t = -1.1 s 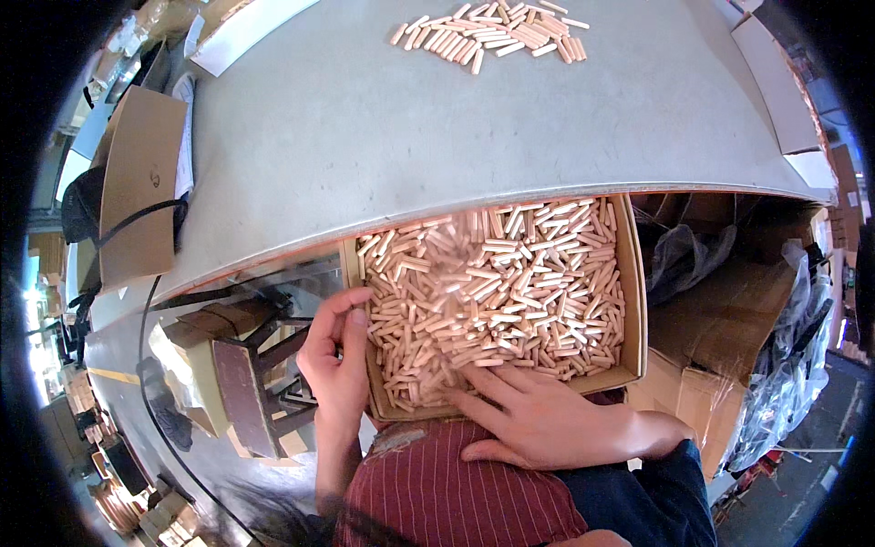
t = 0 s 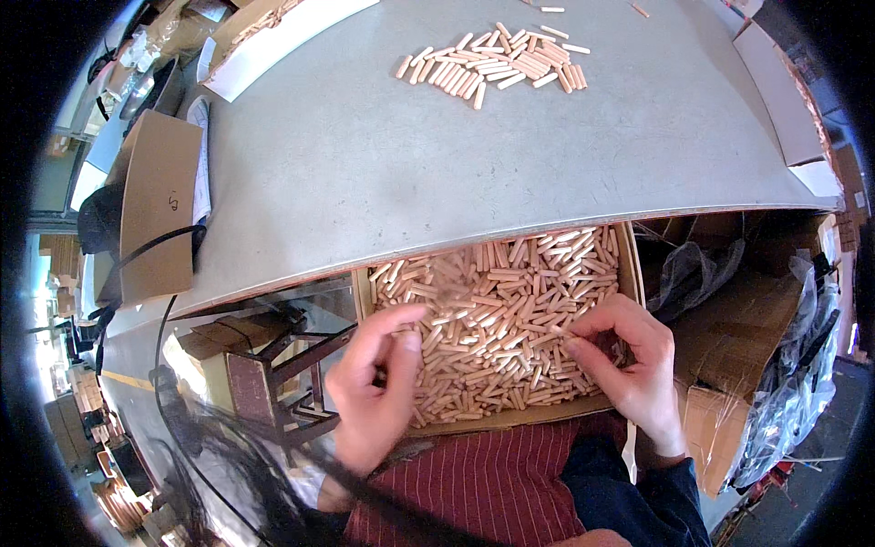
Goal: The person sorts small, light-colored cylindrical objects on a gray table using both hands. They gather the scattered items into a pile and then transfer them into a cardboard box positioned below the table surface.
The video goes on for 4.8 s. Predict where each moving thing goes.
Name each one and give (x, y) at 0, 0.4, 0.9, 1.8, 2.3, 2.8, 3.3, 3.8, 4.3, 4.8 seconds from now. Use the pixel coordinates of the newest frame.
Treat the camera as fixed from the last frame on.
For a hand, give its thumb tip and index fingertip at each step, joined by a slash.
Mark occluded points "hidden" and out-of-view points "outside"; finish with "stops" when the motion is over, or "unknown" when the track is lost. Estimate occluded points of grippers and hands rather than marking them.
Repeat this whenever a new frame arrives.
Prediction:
small wooden dowel: (559, 331) (556, 365) (560, 350) hidden hidden hidden hidden hidden hidden hidden
small wooden dowel: hidden hidden hidden hidden hidden hidden (419, 273) (416, 294) hidden hidden
left hand: (412, 335)/(414, 307) (529, 378)/(538, 348) (522, 364)/(530, 346) (376, 323)/(384, 308) (360, 322)/(383, 306) (403, 299)/(399, 272) (411, 279)/(409, 272) (408, 300)/(397, 286) (261, 24)/(263, 26) (462, 52)/(433, 18)
right hand: (573, 346)/(581, 334) (561, 381)/(571, 368) (569, 367)/(575, 358) (513, 383)/(478, 357) (564, 383)/(543, 356) (618, 346)/(604, 326) (616, 336)/(604, 320) (628, 325)/(619, 311) (649, 131)/(636, 84) (610, 146)/(623, 75)

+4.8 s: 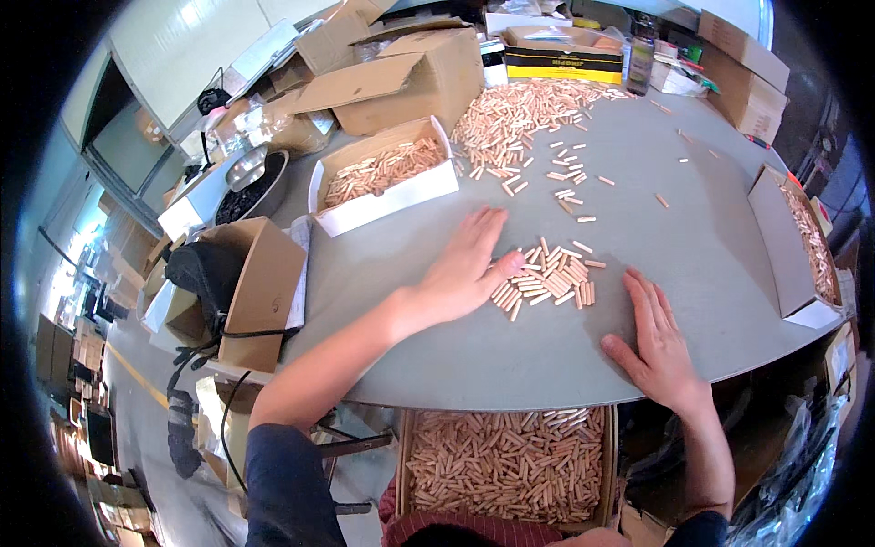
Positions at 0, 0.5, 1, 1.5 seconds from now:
bunch of wooden dowels: (537, 126) (537, 126) (518, 140) (517, 203)
left hand: (513, 256)/(498, 214) (497, 222)/(469, 201) (499, 231)/(488, 213) (504, 232)/(488, 195)
right hand: (611, 338)/(632, 276) (631, 175)/(658, 160) (509, 141)/(509, 119) (527, 208)/(506, 189)

